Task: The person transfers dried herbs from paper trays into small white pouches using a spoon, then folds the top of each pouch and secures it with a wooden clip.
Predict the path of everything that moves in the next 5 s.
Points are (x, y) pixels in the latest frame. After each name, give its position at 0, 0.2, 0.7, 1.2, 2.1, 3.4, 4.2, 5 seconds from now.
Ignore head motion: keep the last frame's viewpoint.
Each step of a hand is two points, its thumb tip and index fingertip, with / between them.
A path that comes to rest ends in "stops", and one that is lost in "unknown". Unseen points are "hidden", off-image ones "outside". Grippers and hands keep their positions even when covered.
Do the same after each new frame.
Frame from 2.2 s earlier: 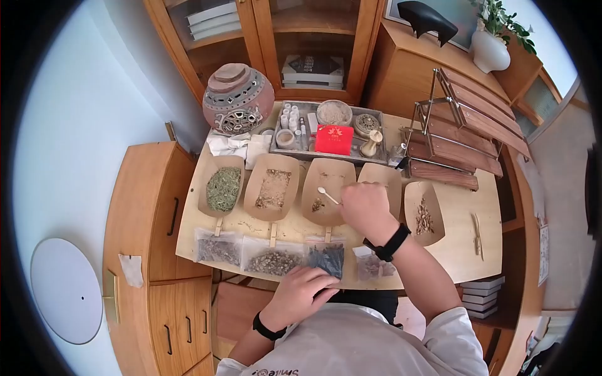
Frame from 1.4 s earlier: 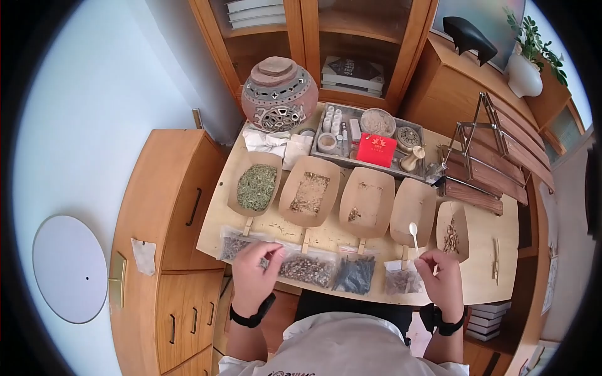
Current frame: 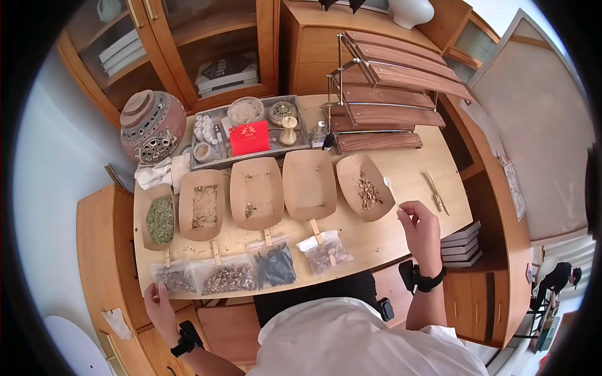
small white spoon: (392, 193) (394, 205) (359, 203) (287, 210) (266, 214) (269, 218) stops
pouch for reddish-brown mixed herbs: (174, 277) (174, 277) (174, 277) (176, 277) (160, 290) (266, 261) (236, 254) (219, 258)
wooden clip: (167, 258) (167, 258) (167, 258) (168, 257) (144, 272) hidden (422, 207) (422, 207)
left hand: (160, 285)/(153, 284) (159, 280)/(152, 280) (162, 284)/(153, 283) (162, 279)/(152, 278) (150, 299)/(141, 294) (255, 273)/(241, 252) (232, 267)/(219, 244) (202, 272)/(200, 245)
right hand: (399, 213)/(402, 207) (403, 222)/(405, 220) (370, 217)/(371, 216) (303, 224)/(304, 222) (276, 224)/(280, 221) (419, 195)/(426, 190) (265, 239)/(270, 244) (225, 238)/(226, 234)

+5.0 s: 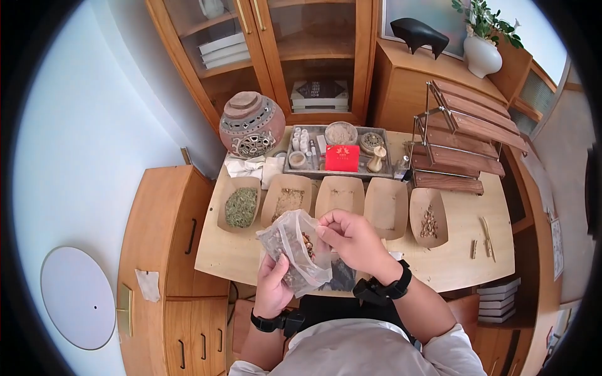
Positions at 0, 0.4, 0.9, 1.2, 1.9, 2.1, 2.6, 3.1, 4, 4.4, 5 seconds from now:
pouch for reddish-brown mixed herbs: (296, 251) (264, 225) (263, 198) (272, 198) (272, 197) (272, 196) (266, 198) (263, 194) (260, 189) (261, 183) (220, 212)
left hand: (283, 255)/(286, 234) (243, 221)/(254, 208) (260, 183)/(261, 178) (274, 185)/(266, 179) (271, 179)/(263, 184) (273, 183)/(264, 186) (273, 188)/(265, 187) (270, 186)/(262, 184) (269, 181)/(261, 180) (267, 180)/(259, 177) (228, 223)/(217, 207)
right hand: (316, 230)/(317, 229) (331, 230)/(331, 225) (395, 251)/(398, 243) (403, 257)/(405, 249) (408, 261)/(410, 253) unknown

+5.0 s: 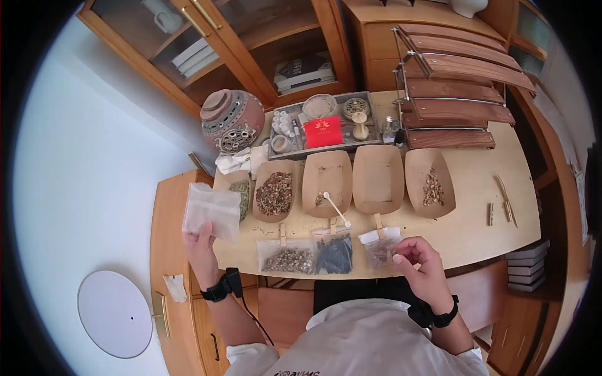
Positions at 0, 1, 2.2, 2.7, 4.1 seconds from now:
pouch for reddish-brown mixed herbs: (213, 211) (225, 255) stops
paper tray of green leaves: (239, 195) (239, 195) (194, 212) (186, 219) (263, 194)
paper tray of reddish-brown mixed herbs: (275, 191) (275, 191) (275, 194) (273, 198) (233, 203)
left hand: (213, 221)/(204, 208) (216, 228)/(202, 224) (188, 230)/(195, 232) (182, 238)/(189, 243) (241, 210)/(244, 211)
right hand: (394, 258)/(396, 250) (394, 265)/(397, 255) (281, 228)/(283, 230) (286, 230)/(288, 231) (376, 259)/(378, 244)

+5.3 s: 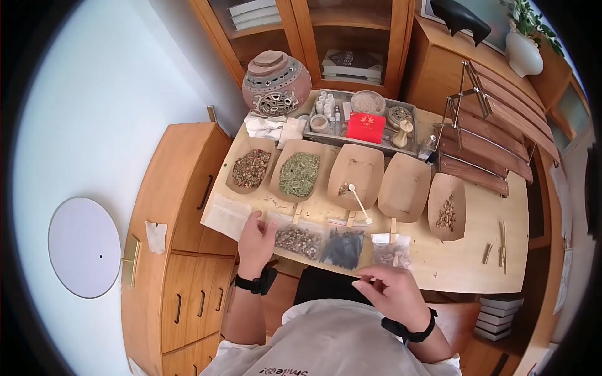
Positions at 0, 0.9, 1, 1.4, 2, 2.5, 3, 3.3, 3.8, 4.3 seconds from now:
pouch for pale chunky herbs: (297, 239) (332, 286) (337, 285) (338, 280) (359, 267) (363, 245) (363, 240) (360, 242) (340, 233) (310, 163)
wooden clip: (297, 213) (352, 269) (364, 270) (484, 266) (480, 259) stops
left hand: (273, 221)/(262, 217) (321, 265)/(320, 258) (334, 266)/(331, 258) (334, 253)/(331, 249) (350, 239)/(349, 237) (349, 249)/(352, 226) (352, 247)/(354, 228) (344, 246)/(347, 220) (317, 231)/(324, 209) (307, 151)/(307, 137)
right hand: (359, 284)/(360, 274) (365, 269)/(370, 268) (382, 271)/(385, 269) (491, 254)/(491, 262) (384, 291)/(402, 266) (412, 241)/(411, 244) (394, 249)/(405, 237) (390, 250)/(385, 244) (369, 251)/(372, 231) (418, 255)/(423, 236)

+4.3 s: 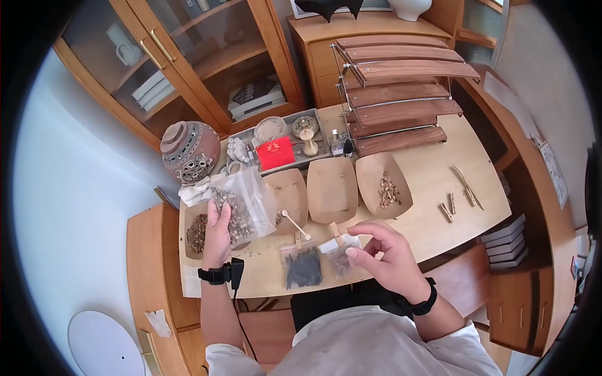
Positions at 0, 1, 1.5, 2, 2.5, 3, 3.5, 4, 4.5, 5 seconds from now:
pouch for pale chunky herbs: (245, 207) (260, 193) (263, 191) (263, 189) (259, 192) (254, 189) (268, 252) (235, 284) (237, 277) (233, 277)
left hand: (226, 203)/(225, 190) (257, 182)/(251, 189) (260, 182)/(251, 190) (256, 182)/(247, 190) (258, 182)/(247, 188) (246, 188)/(240, 194) (264, 265)/(262, 258) (232, 298)/(216, 295) (257, 284)/(235, 271) (283, 256)/(273, 244)
right hand: (349, 252)/(349, 232) (397, 256)/(398, 245) (400, 258)/(400, 246) (400, 257)/(401, 246) (400, 259)/(400, 247) (398, 260)/(400, 248) (317, 276)/(318, 253) (321, 288)/(319, 277) (336, 287)/(334, 277) (348, 281)/(346, 272)

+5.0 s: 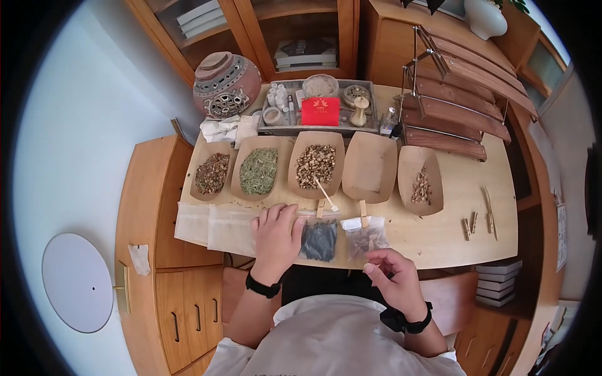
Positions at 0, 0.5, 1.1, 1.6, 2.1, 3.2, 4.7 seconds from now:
pouch for black herb sticks: (319, 240) (318, 246) (322, 275) (340, 278) (343, 272) (339, 265) (375, 158)
wooden clip: (320, 209) (317, 215) (339, 268) (460, 238) stops
left hand: (301, 221)/(294, 206) (303, 227)/(300, 222) (311, 272)/(318, 268) (325, 272)/(327, 268) (335, 264)/(330, 268) (342, 276)/(318, 233) (355, 143)/(368, 132)
right hand: (366, 267)/(365, 257) (369, 269)/(370, 259) (338, 269)/(343, 248) (454, 235)/(460, 238) (383, 274)/(398, 249) (351, 277)/(356, 270) (444, 262)/(450, 248)

